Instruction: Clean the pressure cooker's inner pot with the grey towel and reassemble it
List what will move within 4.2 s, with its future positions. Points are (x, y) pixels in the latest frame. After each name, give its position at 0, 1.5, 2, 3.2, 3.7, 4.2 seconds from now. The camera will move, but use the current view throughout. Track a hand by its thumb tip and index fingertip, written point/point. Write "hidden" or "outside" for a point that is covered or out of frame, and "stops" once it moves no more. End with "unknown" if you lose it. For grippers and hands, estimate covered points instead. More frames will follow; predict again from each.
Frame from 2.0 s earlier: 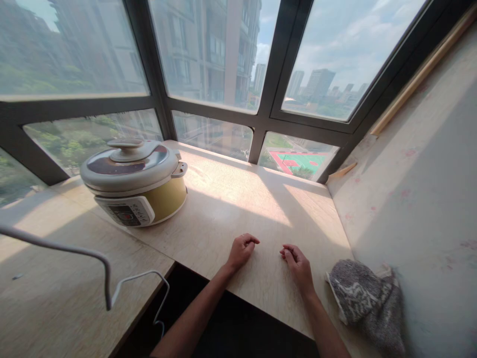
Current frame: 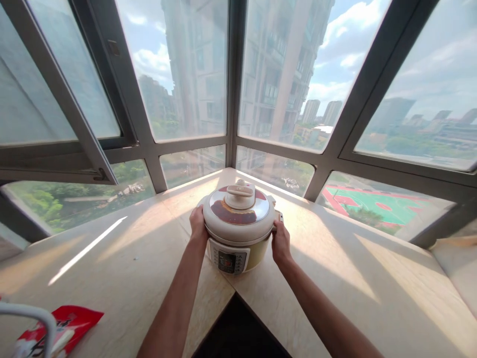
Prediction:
cream and gold pressure cooker body: (237, 246) (365, 336) (349, 324) (346, 323) (350, 319) (353, 311)
white and maroon cooker lid: (238, 209) (385, 277) (408, 293) (403, 289) (421, 264) hidden
left hand: (205, 205)/(207, 211) (299, 231)/(295, 231) (308, 228)/(300, 220) stops
right hand: (276, 219)/(268, 226) outside (367, 239)/(361, 227) (339, 230)/(361, 231) (360, 209)/(376, 220) unknown

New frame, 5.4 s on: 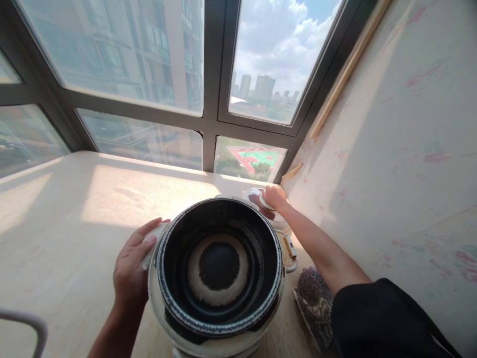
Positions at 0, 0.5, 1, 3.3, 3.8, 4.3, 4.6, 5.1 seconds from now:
cream and gold pressure cooker body: (218, 298) (219, 299) (220, 294) (101, 277) stops
white and maroon cooker lid: (265, 205) (262, 204) (271, 215) stops
black inner pot: (220, 266) (220, 266) (220, 266) (13, 253) (311, 300) (283, 287) (264, 283) (255, 277)

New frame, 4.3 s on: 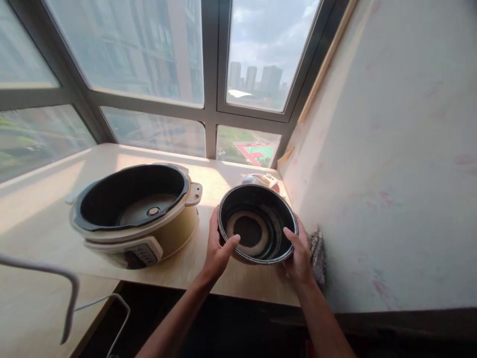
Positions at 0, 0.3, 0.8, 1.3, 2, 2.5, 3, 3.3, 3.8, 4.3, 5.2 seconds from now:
black inner pot: (258, 225) (247, 227) (242, 226) (241, 226) (239, 224) (239, 224) (240, 225) (237, 229) (242, 227) (238, 225) (240, 233)
grey towel: (317, 257) (317, 257) (317, 257) (317, 257) (292, 244) (304, 256) (318, 225) (252, 213) (224, 229) (245, 251) (221, 209)
left hand: (239, 233)/(221, 205) (229, 234)/(213, 210) (222, 232)/(208, 212) (219, 234)/(207, 214) (219, 232)/(215, 215) (219, 232)/(215, 217) (219, 234)/(213, 216) (219, 236)/(212, 217) (198, 232)/(215, 218) (215, 224)/(208, 212) (218, 227)/(209, 207)
right hand: (285, 227)/(291, 211) (272, 229)/(278, 214) (265, 227)/(273, 214) (284, 234)/(292, 222) (284, 245)/(295, 224) (300, 246)/(301, 240) (318, 214)/(300, 205) (249, 212)/(245, 195) (217, 233)/(208, 214) (251, 249)/(227, 247) (232, 209)/(214, 201)

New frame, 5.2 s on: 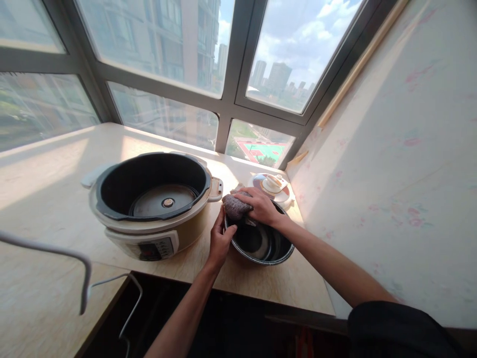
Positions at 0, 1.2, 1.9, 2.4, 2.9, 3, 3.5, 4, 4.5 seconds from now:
grey towel: (238, 206) (251, 226) (259, 238) (255, 239) (266, 251) (268, 249) (253, 233) (268, 253) hidden
left hand: (235, 225)/(226, 203) (235, 222)/(229, 209) (236, 228)/(228, 208) (235, 230)/(228, 208) (236, 229)/(229, 209) (235, 229)/(229, 209) (234, 230)/(228, 210) (235, 230)/(230, 211) (236, 233)/(232, 212)
right hand: (248, 207)/(232, 197) (248, 217)/(248, 210) (262, 232)/(254, 230) (238, 231)/(232, 226) (267, 249)/(252, 251) (269, 247)/(254, 246) (252, 233)/(242, 224) (267, 252)/(250, 259) unknown

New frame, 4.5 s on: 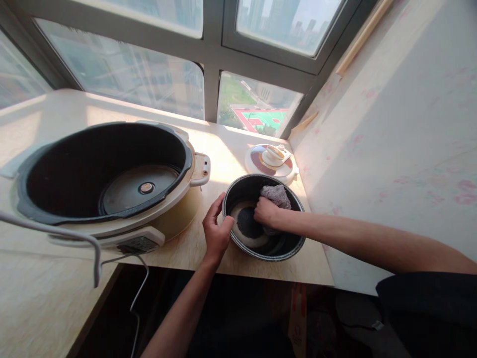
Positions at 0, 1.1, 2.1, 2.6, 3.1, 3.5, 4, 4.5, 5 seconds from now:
grey towel: hidden hidden (237, 224) (273, 244) (272, 202) (242, 197) (278, 201) (298, 231) (266, 248)
left hand: (231, 217)/(225, 193) (231, 210)/(225, 193) (202, 214)/(229, 196) (234, 210)/(227, 191) (234, 213)/(228, 190) (234, 213)/(228, 190) (232, 213)/(226, 191) (231, 211)/(226, 193) (229, 207)/(227, 194)

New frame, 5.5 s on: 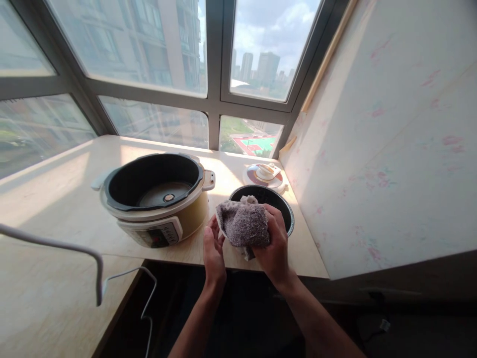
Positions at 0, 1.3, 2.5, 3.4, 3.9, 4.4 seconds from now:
black inner pot: (265, 212) hidden (272, 216) stops
grey towel: (243, 225) (222, 231) (229, 226) (234, 231) (232, 224) (229, 233)
left hand: (207, 226)/(217, 212) (220, 237)/(214, 222) (225, 225)/(226, 220) (232, 235)/(229, 219) (228, 219)/(231, 210) (224, 232)/(225, 221)

